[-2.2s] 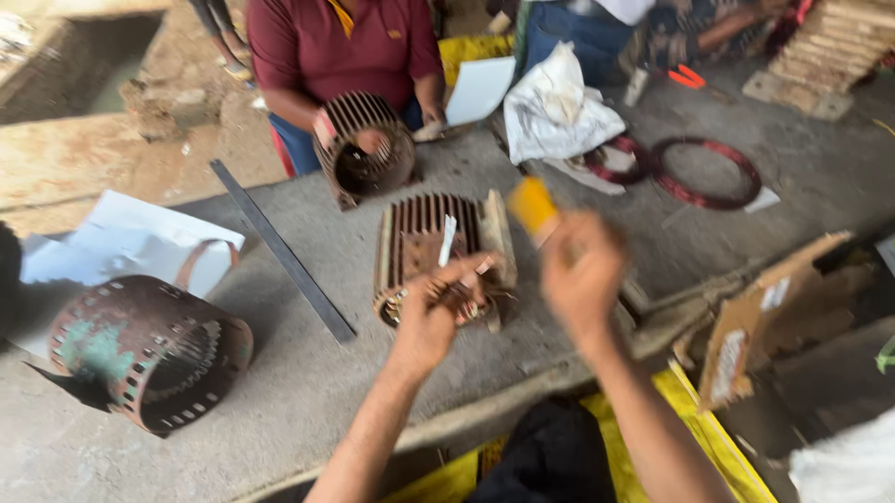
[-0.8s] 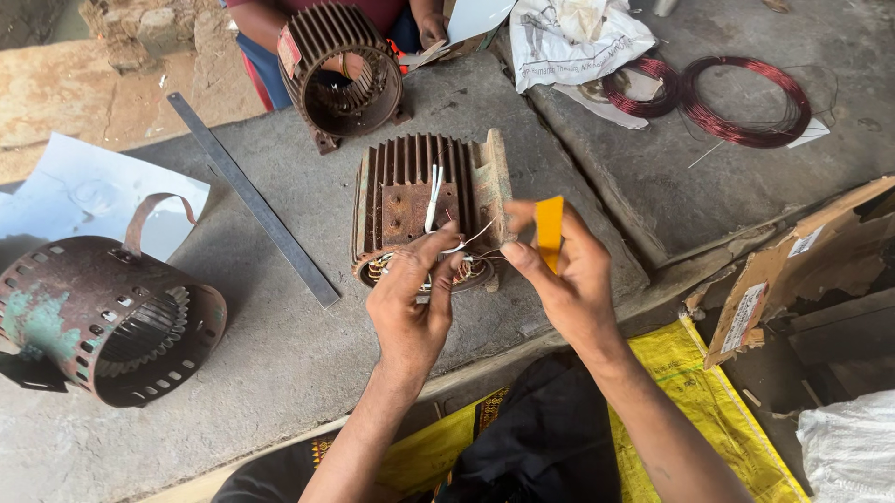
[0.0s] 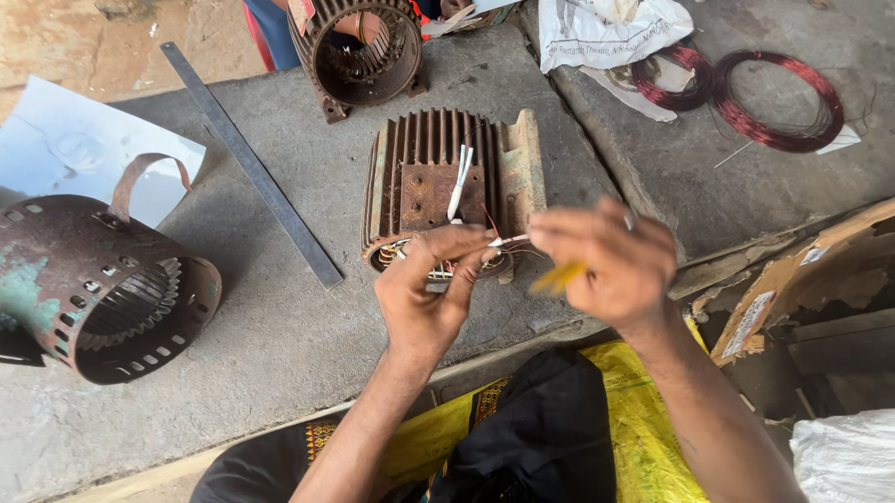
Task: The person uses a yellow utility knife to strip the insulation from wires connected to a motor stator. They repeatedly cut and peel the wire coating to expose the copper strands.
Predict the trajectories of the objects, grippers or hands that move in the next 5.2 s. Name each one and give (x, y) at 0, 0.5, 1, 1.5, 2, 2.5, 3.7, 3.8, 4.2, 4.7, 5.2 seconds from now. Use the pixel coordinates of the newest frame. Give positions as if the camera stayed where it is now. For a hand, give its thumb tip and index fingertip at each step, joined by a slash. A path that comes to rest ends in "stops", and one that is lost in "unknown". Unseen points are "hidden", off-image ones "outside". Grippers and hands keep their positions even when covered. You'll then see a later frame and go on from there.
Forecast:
yellow utility knife blade: (571, 271) (577, 313) (571, 216) (580, 186) (599, 213) (505, 207) (512, 190) (488, 200) (482, 199) stops
white-sleeved copper lead wires: (501, 242) (510, 259) (495, 234) (497, 220) (490, 206) (489, 205) (488, 206) (487, 210) (484, 209) stops
left hand: (488, 254)/(477, 236) (495, 268)/(497, 260) (457, 245)/(493, 205) (479, 233)/(495, 208) (481, 217)/(493, 199) (481, 213)/(492, 201) (479, 217)/(492, 199) (478, 219)/(490, 205) (477, 217)/(489, 203) stops
right hand: (558, 228)/(546, 238) (548, 284)/(550, 273) (533, 223)/(533, 223) (538, 196)/(543, 201) (571, 231)/(568, 202) (517, 213)/(531, 205) (525, 204)/(532, 201) (496, 206)/(508, 201) (494, 213)/(506, 208) (492, 215)/(505, 214) (492, 207)/(503, 206)

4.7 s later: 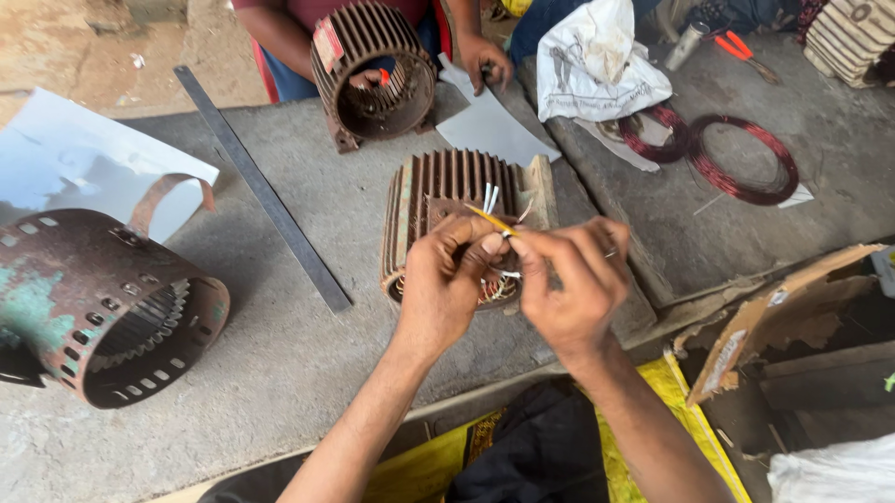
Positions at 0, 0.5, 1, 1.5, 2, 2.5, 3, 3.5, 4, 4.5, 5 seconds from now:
yellow utility knife blade: (503, 226) (505, 223) (508, 224) (508, 227) (520, 225) (515, 237) (520, 227) (524, 232) (514, 236) (518, 227) (511, 233)
right hand: (519, 242)/(530, 241) (520, 234)/(530, 234) (527, 235)/(531, 229) (523, 238)/(525, 238) (531, 233)/(540, 231) (527, 246)/(526, 251) (535, 226)/(540, 233) (535, 234)/(545, 232) stops

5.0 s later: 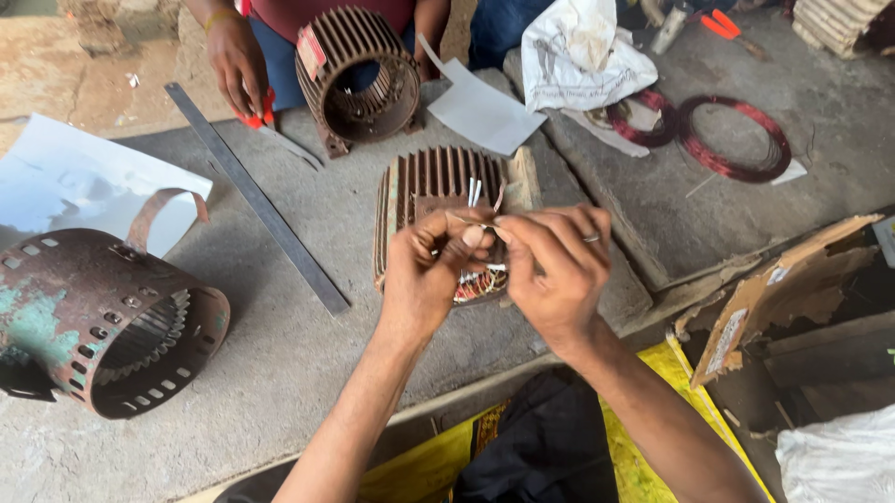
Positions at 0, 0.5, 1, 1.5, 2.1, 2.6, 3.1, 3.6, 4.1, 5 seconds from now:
yellow utility knife blade: (489, 225) (533, 194) (505, 215) (491, 249) (574, 153) (561, 157) (494, 224) (569, 166) (538, 288) (516, 202)
white-sleeved copper lead wires: (488, 224) (486, 225) (483, 234) (486, 235) (483, 242) (482, 240) (484, 241) (486, 239) (497, 248) (505, 251)
left hand: (482, 233)/(491, 221) (481, 237)/(491, 208) (480, 246)/(494, 215) (481, 244)/(496, 210) (480, 258)/(493, 221) (480, 252)/(492, 223) (478, 249)/(492, 219) (483, 249)/(497, 219) (472, 257)/(494, 239) (491, 263)/(505, 244)
right hand: (509, 226)/(510, 222) (558, 185)/(535, 184) (537, 225)/(522, 226) (514, 237)/(503, 245) (575, 151)/(572, 156) (578, 164)/(571, 169) (559, 151)/(560, 154) (575, 164)/(583, 154) (531, 239)/(513, 228) (521, 235)/(519, 241)

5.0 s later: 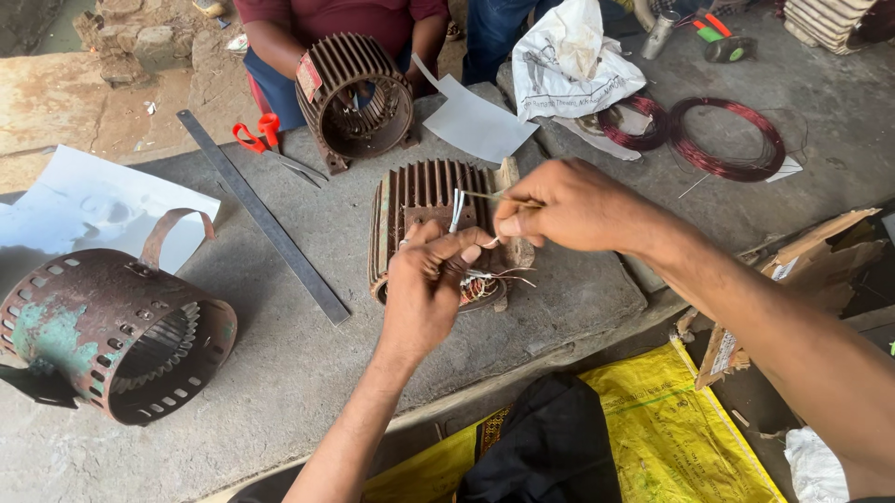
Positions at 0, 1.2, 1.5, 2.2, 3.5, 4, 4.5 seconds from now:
yellow utility knife blade: (501, 197) (565, 246) (490, 253) (559, 173) (515, 362) (543, 334) (580, 287)
white-sleeved copper lead wires: (491, 243) (475, 234) (476, 233) (472, 241) (490, 286) (477, 299) (481, 298)
left hand: (477, 254)/(489, 236) (469, 245)/(486, 222) (468, 247)/(491, 217) (469, 253)/(486, 224) (491, 276)/(501, 233) (470, 321)/(464, 313) (474, 320)/(479, 319)
right hand: (506, 227)/(506, 234) (577, 246)/(569, 223) (505, 250)/(499, 238) (573, 176)/(573, 183) (514, 298)/(507, 294) (487, 322)/(495, 317) (522, 294)/(560, 260)

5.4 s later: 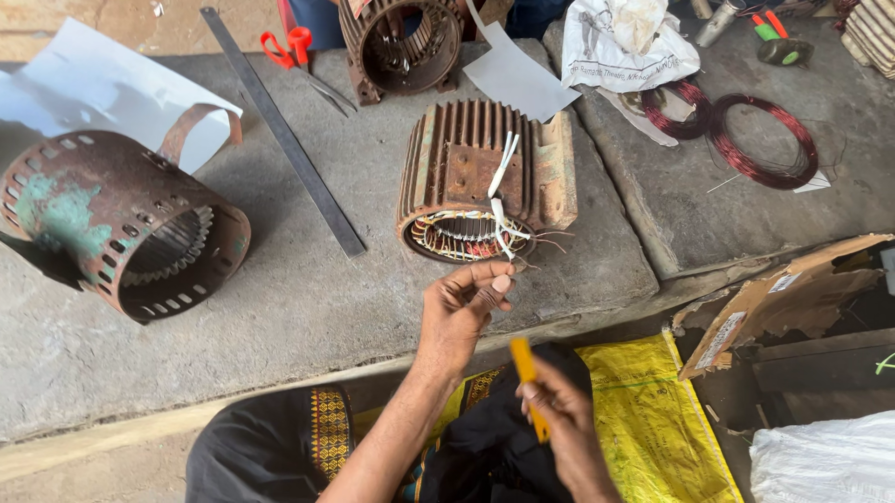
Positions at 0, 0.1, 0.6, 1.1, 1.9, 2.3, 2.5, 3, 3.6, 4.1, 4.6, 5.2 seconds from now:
yellow utility knife blade: (530, 388) (550, 371) (508, 262) (494, 285) (520, 273) (559, 286) (534, 276) (567, 314) (555, 393) (581, 412) (564, 452) (554, 387)
left hand: (507, 285)/(511, 273) (505, 282)/(514, 275) (496, 286)/(508, 274) (488, 299)/(500, 281) (499, 299)/(510, 288) (448, 237)/(481, 213) (483, 249)/(505, 235) (484, 258)/(475, 224) (450, 367)/(455, 352) (450, 382)/(455, 367) (464, 403)/(468, 388) (503, 436)/(507, 429)
right hand: (528, 388)/(527, 361) (549, 374)/(551, 353) (530, 268)/(525, 256) (533, 279)/(514, 269) (539, 280)/(533, 270) (533, 297)/(550, 272) (479, 298)/(539, 261) (559, 328)/(554, 313) (547, 387)/(576, 363) (567, 385)/(589, 377) (562, 406)/(528, 408) (582, 377)/(544, 357)

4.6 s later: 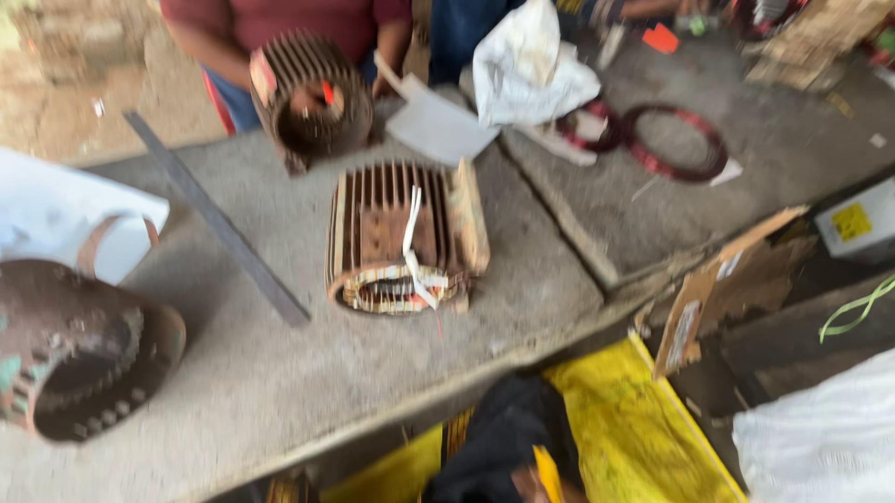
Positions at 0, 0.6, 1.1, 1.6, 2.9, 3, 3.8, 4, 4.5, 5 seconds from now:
yellow utility knife blade: (550, 478) (518, 418) (497, 427) (495, 307) (452, 293) (446, 296) (439, 323) (434, 311) (440, 321) (437, 320)
white-sleeved copper lead wires: (427, 295) (427, 295) (427, 295) (424, 296) (414, 302) stops
left hand: (435, 448)/(439, 431) (477, 478)/(482, 468) (448, 449)/(456, 442) (443, 318)/(463, 309) (438, 334)/(441, 325) (439, 334)/(442, 325) (443, 339)/(441, 326) (443, 339)/(442, 329) (441, 337)/(439, 323) (444, 335)/(441, 321)
right hand: (540, 430)/(509, 437) (541, 404)/(504, 389) (488, 440)/(470, 425) (494, 307)/(495, 294) (468, 290)/(461, 285) (464, 291)/(455, 285) (469, 309)/(450, 301) stops

